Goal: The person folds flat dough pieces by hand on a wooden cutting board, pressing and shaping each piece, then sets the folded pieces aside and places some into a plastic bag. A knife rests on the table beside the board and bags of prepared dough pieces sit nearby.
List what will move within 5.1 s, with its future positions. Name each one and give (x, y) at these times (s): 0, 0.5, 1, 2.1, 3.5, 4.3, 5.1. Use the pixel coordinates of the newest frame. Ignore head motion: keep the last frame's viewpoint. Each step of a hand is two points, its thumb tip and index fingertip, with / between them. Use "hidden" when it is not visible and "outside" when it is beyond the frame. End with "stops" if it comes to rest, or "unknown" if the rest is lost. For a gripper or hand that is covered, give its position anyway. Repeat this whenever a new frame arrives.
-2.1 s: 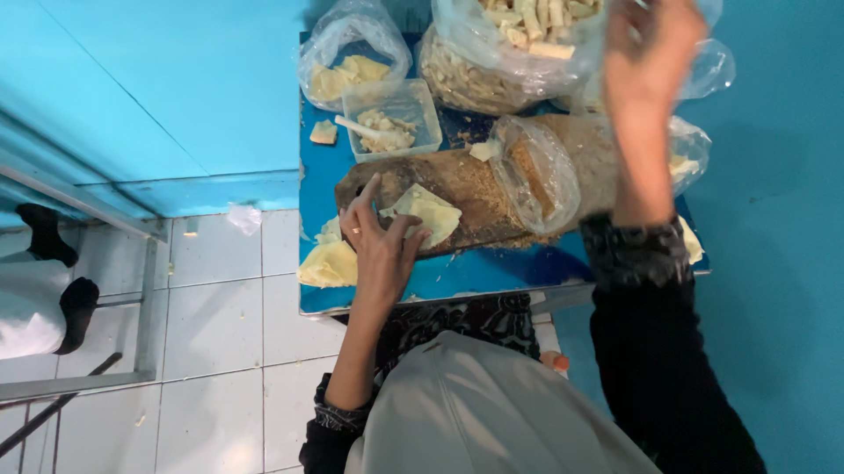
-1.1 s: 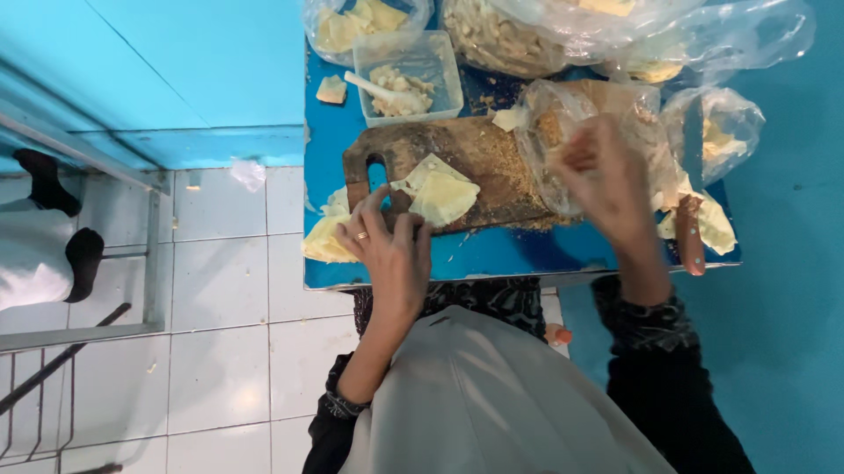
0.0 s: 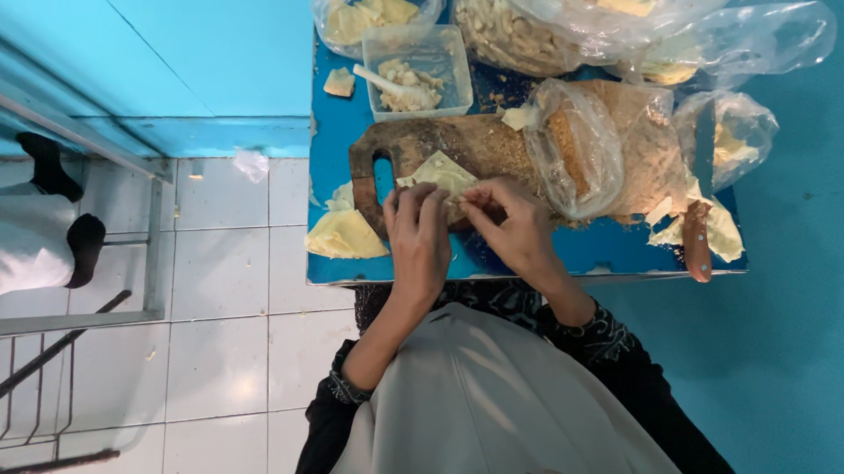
left hand: (442, 210)/(442, 193) (437, 216)/(428, 214) (437, 200)/(424, 200) (437, 193)/(432, 185) (434, 198)/(415, 173) (424, 202)/(420, 187) (408, 212)/(383, 203)
right hand: (467, 204)/(473, 193) (469, 221)/(460, 198) (451, 198)/(460, 187) (456, 192)/(460, 182) (438, 142)/(451, 132) (442, 200)/(438, 176) (659, 5)/outside

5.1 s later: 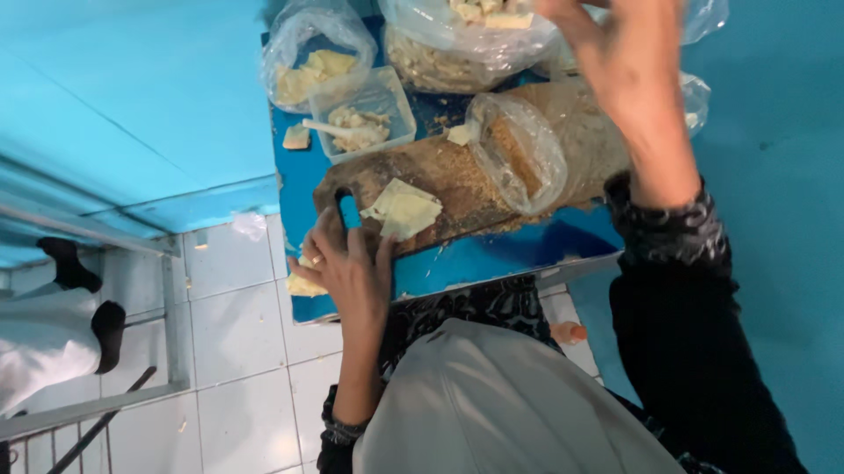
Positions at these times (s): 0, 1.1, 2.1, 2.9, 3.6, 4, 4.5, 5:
pale yellow dough wrapper: (405, 209) (394, 207) (401, 203) (394, 200) stops
left hand: (391, 239)/(366, 235) (402, 237)/(385, 231) (409, 221)/(402, 210) (407, 222)/(403, 217) (405, 220)/(399, 216) (404, 211)/(395, 195) (404, 210)/(400, 203) (406, 216)/(405, 208)
right hand: (556, 8)/outside (422, 226)/(419, 214) (442, 213)/(447, 207) (434, 236)/(424, 217) (430, 218)/(431, 205) (424, 210)/(428, 196) stops

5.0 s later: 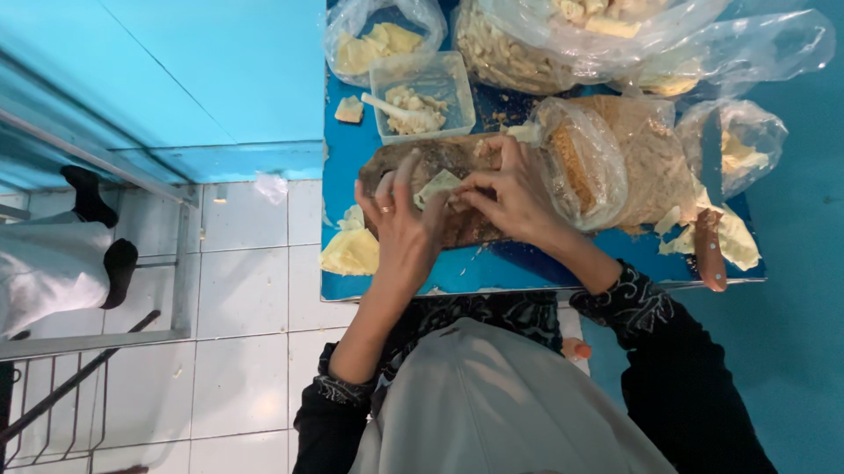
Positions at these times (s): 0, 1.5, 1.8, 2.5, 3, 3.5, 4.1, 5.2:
pale yellow dough wrapper: (443, 192) (446, 182) (441, 185) (429, 212) (410, 214) (419, 216) (436, 225) (455, 234)
left hand: (439, 208)/(439, 200) (414, 206)/(400, 196) (429, 201)/(424, 168) (417, 222)/(411, 215) (405, 222)/(401, 217) (414, 226)/(410, 213) (431, 232)/(432, 222) (454, 241)/(452, 228)
right hand: (461, 201)/(464, 192) (443, 180)/(455, 161) (446, 190)/(448, 179) (452, 218)/(444, 202) (465, 125)/(468, 121) (468, 135)/(477, 130) (448, 233)/(439, 212) (466, 239)/(468, 229)

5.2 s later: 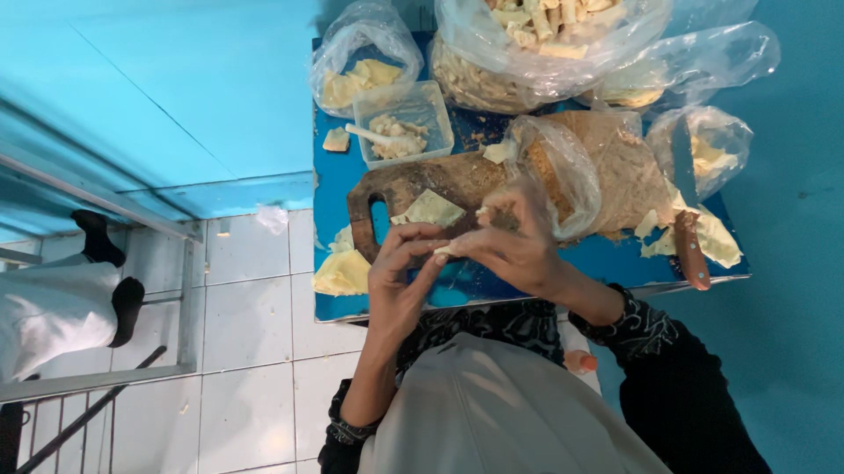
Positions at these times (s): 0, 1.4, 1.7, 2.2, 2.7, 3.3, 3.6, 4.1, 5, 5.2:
left hand: (445, 257)/(442, 244) (404, 227)/(387, 217) (406, 224)/(400, 217) (407, 229)/(401, 215) (411, 223)/(410, 214) (420, 218)/(424, 196) (425, 218)/(424, 199) (427, 220)/(423, 200) (430, 222)/(426, 214) (429, 225)/(425, 213)

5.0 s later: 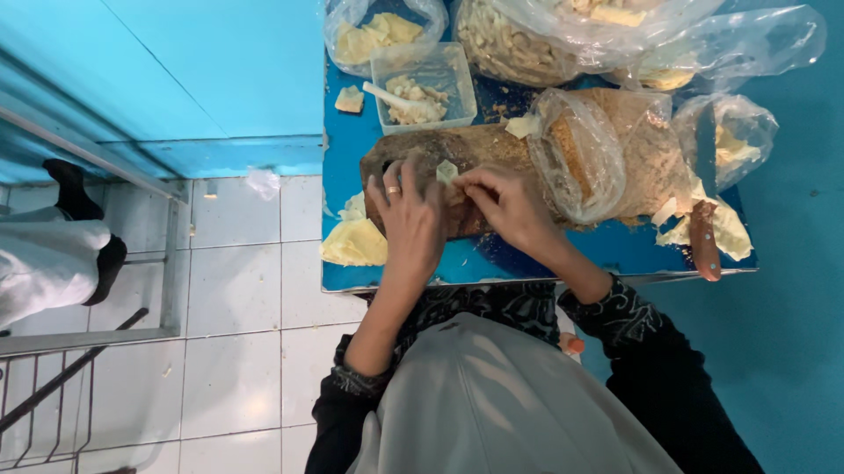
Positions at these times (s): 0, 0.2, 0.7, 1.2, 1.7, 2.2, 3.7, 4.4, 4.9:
small pale yellow dough wrapper: (448, 176) (448, 176) (438, 171) (441, 174) (441, 183) (436, 178) (435, 198) (444, 214) (448, 219)
left hand: (437, 196)/(434, 188) (436, 199)/(433, 187) (434, 180)/(435, 171) (434, 185)/(433, 176) (425, 191)/(427, 173) (407, 183)/(408, 140) (428, 209)/(422, 195) (435, 225)/(436, 211) (439, 229)/(440, 215)
right hand: (468, 191)/(462, 180) (464, 207)/(455, 189) (447, 181)/(456, 169) (451, 187)/(459, 177) (448, 192)/(453, 180) (444, 171)/(447, 155) (455, 195)/(442, 173) (463, 211)/(447, 183) (456, 221)/(442, 188)

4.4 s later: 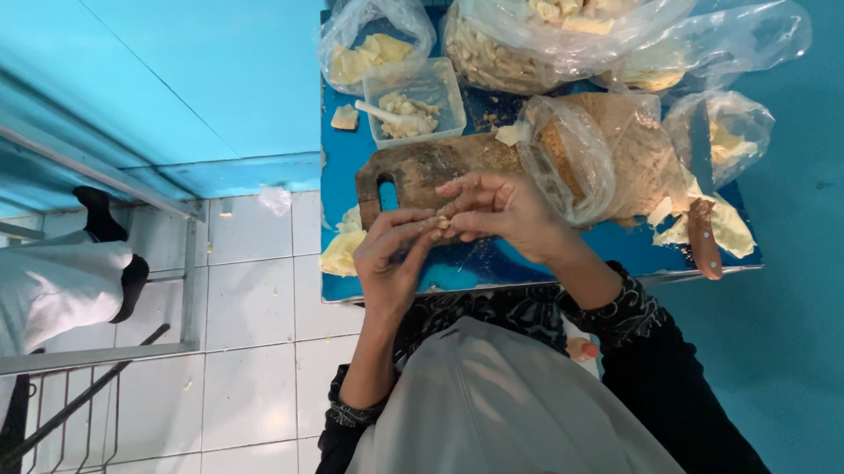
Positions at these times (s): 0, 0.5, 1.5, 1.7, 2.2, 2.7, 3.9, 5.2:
stack of yellow dough wrappers: (339, 254) (339, 254) (372, 254) (374, 255) (381, 241) (424, 242) (373, 249) (348, 244)
pale yellow dough wrapper: hidden hidden hidden hidden hidden hidden (466, 209) (449, 213)
left hand: (434, 234)/(433, 220) (437, 238)/(437, 224) (363, 243)/(347, 222) (363, 240)/(352, 234) (367, 237)/(331, 201) (364, 224)/(356, 213) (350, 237)/(344, 228) (440, 230)/(433, 201)
right hand: (460, 219)/(444, 192) (454, 229)/(440, 197) outside (441, 210)/(429, 169) (380, 246)/(372, 196) (442, 260)/(435, 244) (464, 207)/(466, 199) (456, 205)/(459, 187)

